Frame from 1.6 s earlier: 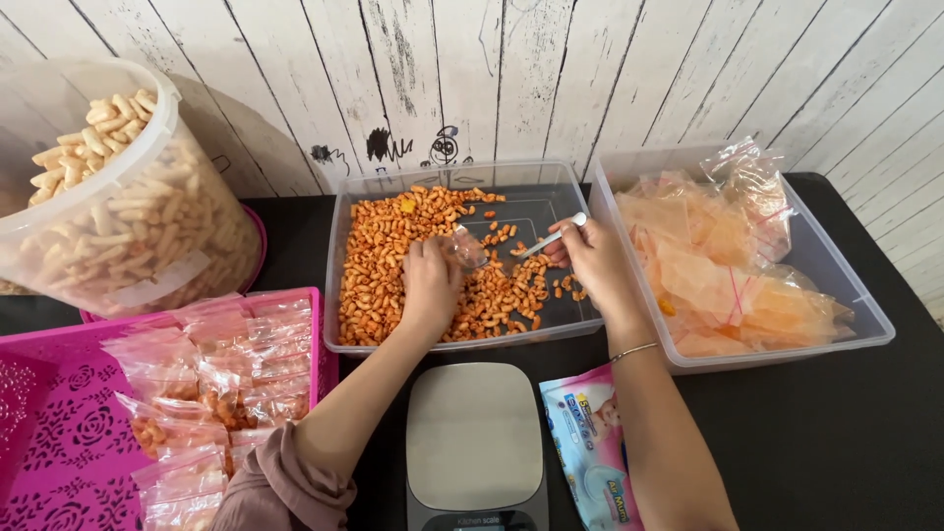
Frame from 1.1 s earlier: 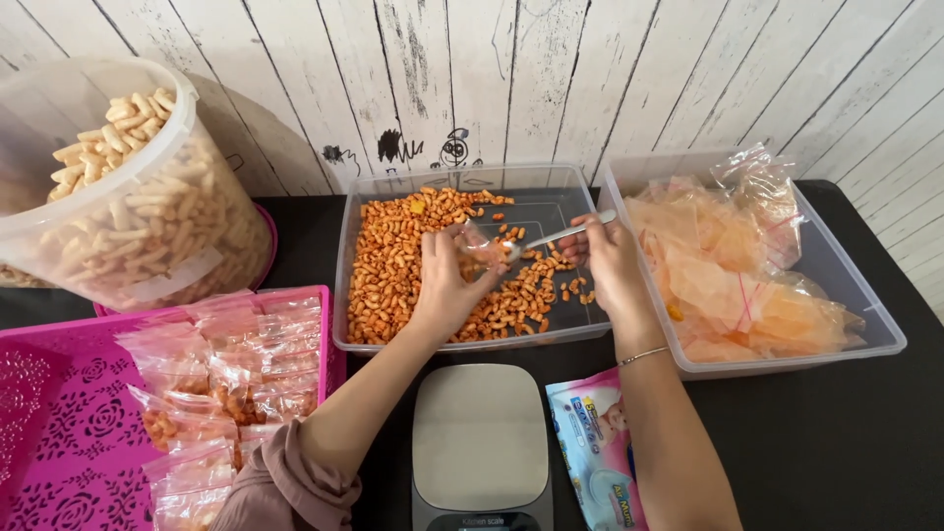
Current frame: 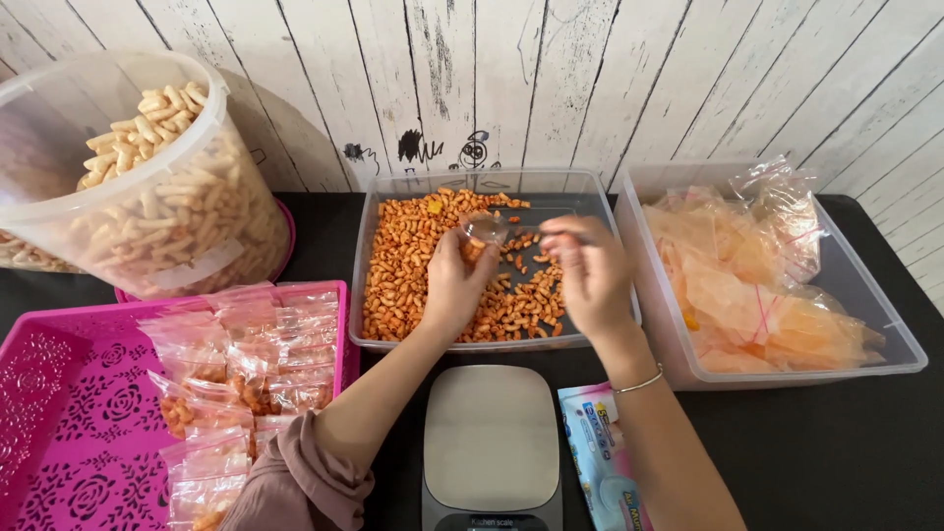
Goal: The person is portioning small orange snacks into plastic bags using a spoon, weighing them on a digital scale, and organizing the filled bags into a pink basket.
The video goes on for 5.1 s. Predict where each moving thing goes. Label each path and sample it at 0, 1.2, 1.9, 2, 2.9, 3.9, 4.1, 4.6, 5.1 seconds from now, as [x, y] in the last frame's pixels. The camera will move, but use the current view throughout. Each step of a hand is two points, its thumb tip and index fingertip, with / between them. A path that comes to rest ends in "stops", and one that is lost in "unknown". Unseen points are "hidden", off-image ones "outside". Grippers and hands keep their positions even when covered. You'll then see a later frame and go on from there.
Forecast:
metal spoon: [531, 230] hidden hidden hidden [503, 299] stops
small zip bag of orange snacks: [481, 236] [486, 255] [502, 253] [501, 256] [493, 388] [485, 418] [485, 418] [484, 416] [487, 383]
left hand: [496, 252]/[474, 241] [481, 238]/[481, 238] [501, 249]/[482, 253] [501, 252]/[482, 254] [482, 368]/[470, 369] [455, 388]/[434, 362] [454, 382]/[435, 359] [454, 378]/[442, 364] [480, 354]/[441, 313]
right hand: [567, 236]/[546, 230] [502, 283]/[507, 290] [492, 278]/[501, 243] [497, 283]/[498, 253] [510, 377]/[509, 359] [531, 385]/[530, 361] [527, 382]/[526, 362] [503, 383]/[509, 364] [495, 370]/[498, 358]

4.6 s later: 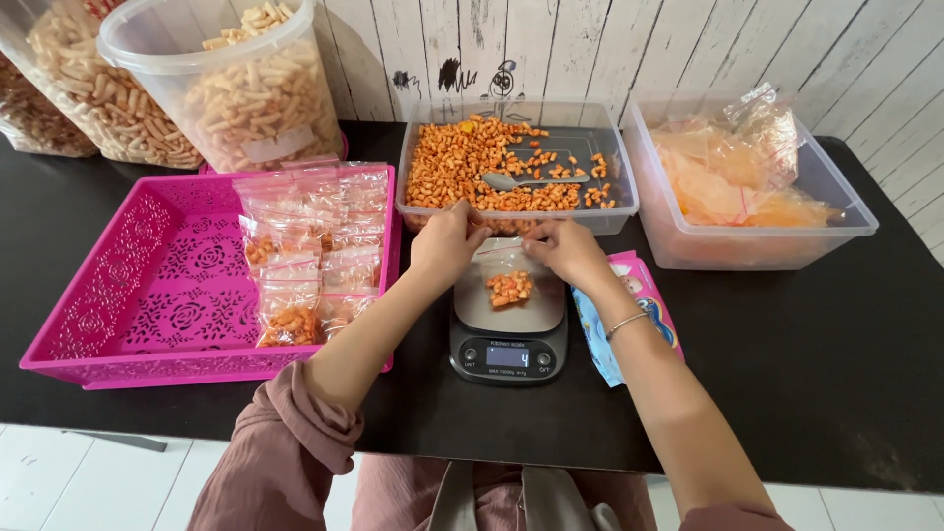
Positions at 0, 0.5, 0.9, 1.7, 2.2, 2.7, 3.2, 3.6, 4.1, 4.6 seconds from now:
metal spoon: [525, 183] [525, 183] [537, 188] [554, 195] [547, 156] [556, 176] [578, 121] [564, 128] [543, 105] [564, 185]
small zip bag of orange snacks: [506, 276] [511, 237] [520, 159] [518, 148] [508, 138] [505, 147] [505, 151] [511, 158] [510, 154] [516, 152]
left hand: [483, 235]/[474, 227] [506, 212]/[476, 182] [542, 187]/[507, 142] [545, 174]/[503, 122] [528, 148]/[500, 116] [528, 158]/[492, 121] [525, 161]/[486, 126] [528, 173]/[488, 130] [523, 170]/[498, 151] [523, 138]/[512, 142]
right hand: [524, 245]/[528, 238] [519, 217]/[521, 211] [539, 162]/[543, 166] [578, 193]/[580, 183] [583, 127]/[583, 130] [579, 143]/[582, 142] [633, 94]/[639, 89] [610, 89]/[614, 87] [578, 74]/[577, 75] [590, 167]/[594, 161]

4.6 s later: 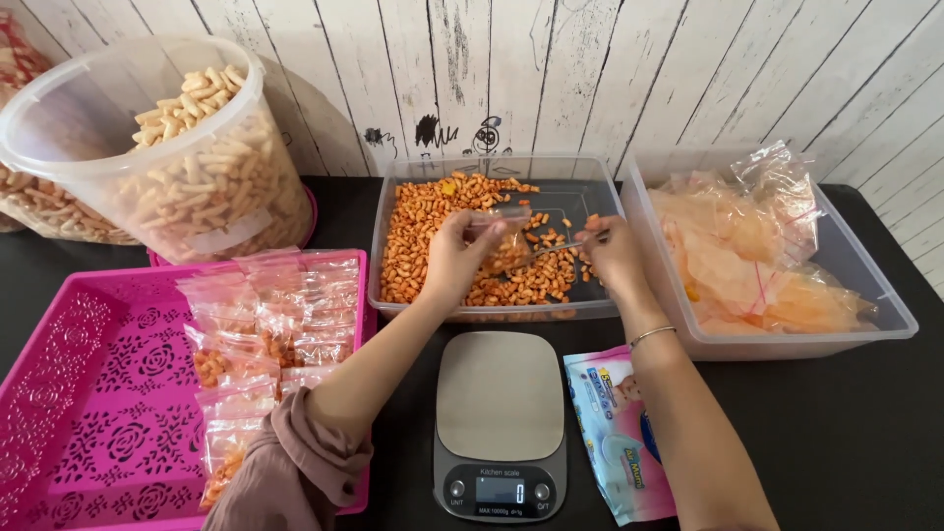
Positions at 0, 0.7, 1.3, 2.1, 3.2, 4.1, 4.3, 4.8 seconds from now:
metal spoon: [558, 248] [542, 248] [529, 249] stops
small zip bag of orange snacks: [503, 242] [511, 265] [505, 330] [502, 368] [495, 381] [495, 377] [497, 377] [510, 343]
left hand: [510, 226]/[498, 227] [514, 247]/[503, 249] [501, 295]/[493, 291] [485, 332]/[474, 322] [465, 335]/[452, 322] [474, 332]/[465, 319] [481, 330]/[474, 311] [509, 326]/[507, 315]
right hand: [586, 234]/[591, 227] [517, 245]/[515, 230] [522, 301]/[518, 299] [526, 335]/[519, 334] [543, 333]/[543, 319] [513, 347]/[517, 332] [514, 335]/[518, 327] [520, 337]/[516, 319]

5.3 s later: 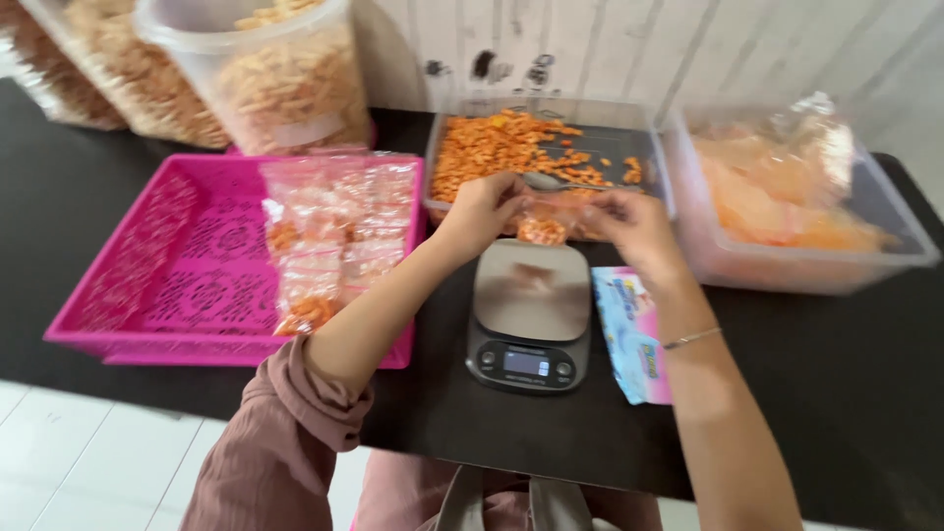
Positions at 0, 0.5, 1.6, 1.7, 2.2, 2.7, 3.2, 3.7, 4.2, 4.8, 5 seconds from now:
small zip bag of orange snacks: [544, 218] [344, 208] [286, 241] [284, 242] [295, 240] [292, 244] [308, 237] [307, 238] hidden hidden hidden
left hand: [531, 206]/[529, 201] [317, 167]/[317, 173] [275, 228]/[266, 201] [274, 232]/[285, 197] [296, 219]/[300, 221] [281, 275]/[279, 258] [282, 262]/[294, 258] [288, 257]/[298, 255] [350, 194]/[353, 195] [597, 192]/[587, 191] [623, 199]/[610, 201]
right hand: [582, 209]/[586, 201] [564, 174]/[561, 175] [561, 194]/[560, 197] [558, 196]/[559, 200] [552, 197]/[555, 203] [550, 198]/[553, 205] [553, 200]/[557, 208] [553, 194]/[557, 202] [570, 186]/[571, 186] [745, 187]/[740, 185] [809, 187]/[807, 188]

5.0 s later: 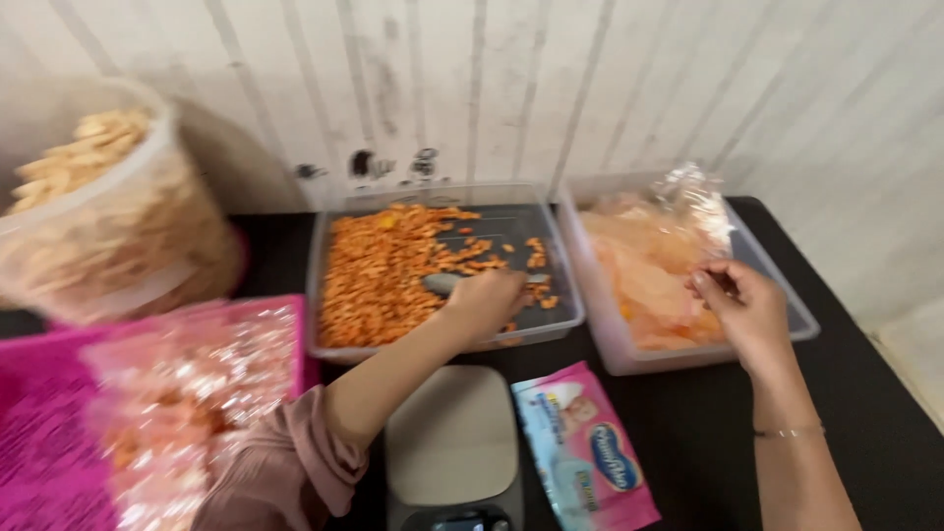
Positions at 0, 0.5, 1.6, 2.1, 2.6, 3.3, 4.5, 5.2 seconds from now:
small empty clear zip bag: hidden [679, 255] [653, 235] [586, 242] [454, 257] [452, 261] [470, 274] [468, 279]
left hand: [528, 296]/[516, 297] [528, 284]/[509, 295] [528, 265]/[508, 286] [512, 256]/[514, 250] [469, 267]/[451, 263] [446, 267]/[444, 266] [447, 284]/[441, 252] [478, 287]/[451, 242]
right hand: [696, 276]/[694, 274] [683, 258]/[685, 248] [661, 228]/[677, 201] [567, 226]/[579, 210] [454, 278]/[458, 224] [448, 282]/[455, 255] [490, 272]/[474, 265] [480, 280]/[473, 260]

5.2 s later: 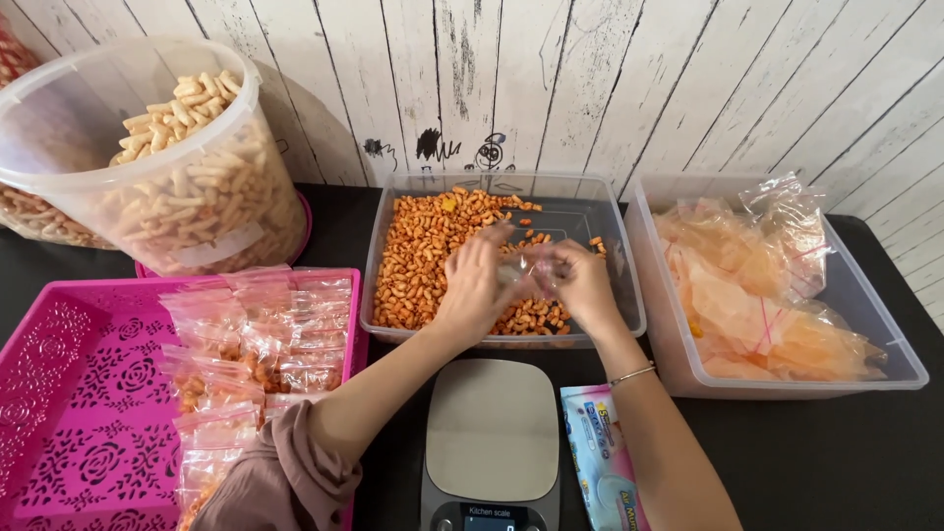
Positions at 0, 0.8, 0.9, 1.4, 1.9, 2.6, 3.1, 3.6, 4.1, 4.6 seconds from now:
metal spoon: hidden [550, 276] [553, 278] [577, 239] [592, 232] [602, 246] [577, 269] [612, 233] [606, 245] [603, 239]
small empty clear zip bag: [525, 273] [507, 266] [509, 264] [503, 254] stops
left hand: [536, 284]/[512, 233] [526, 290]/[507, 240] [526, 290]/[506, 237] [521, 278]/[495, 236] [522, 278]/[495, 236] [521, 283]/[495, 238] [520, 284]/[496, 239] stops
right hand: [537, 275]/[532, 254] [584, 282]/[576, 270] [583, 286]/[579, 276] [607, 215]/[600, 224] [612, 231]/[597, 231] [617, 216]/[606, 225] [581, 236]/[585, 252] [612, 226]/[610, 232] [639, 220]/[645, 211] [639, 227]/[639, 220]

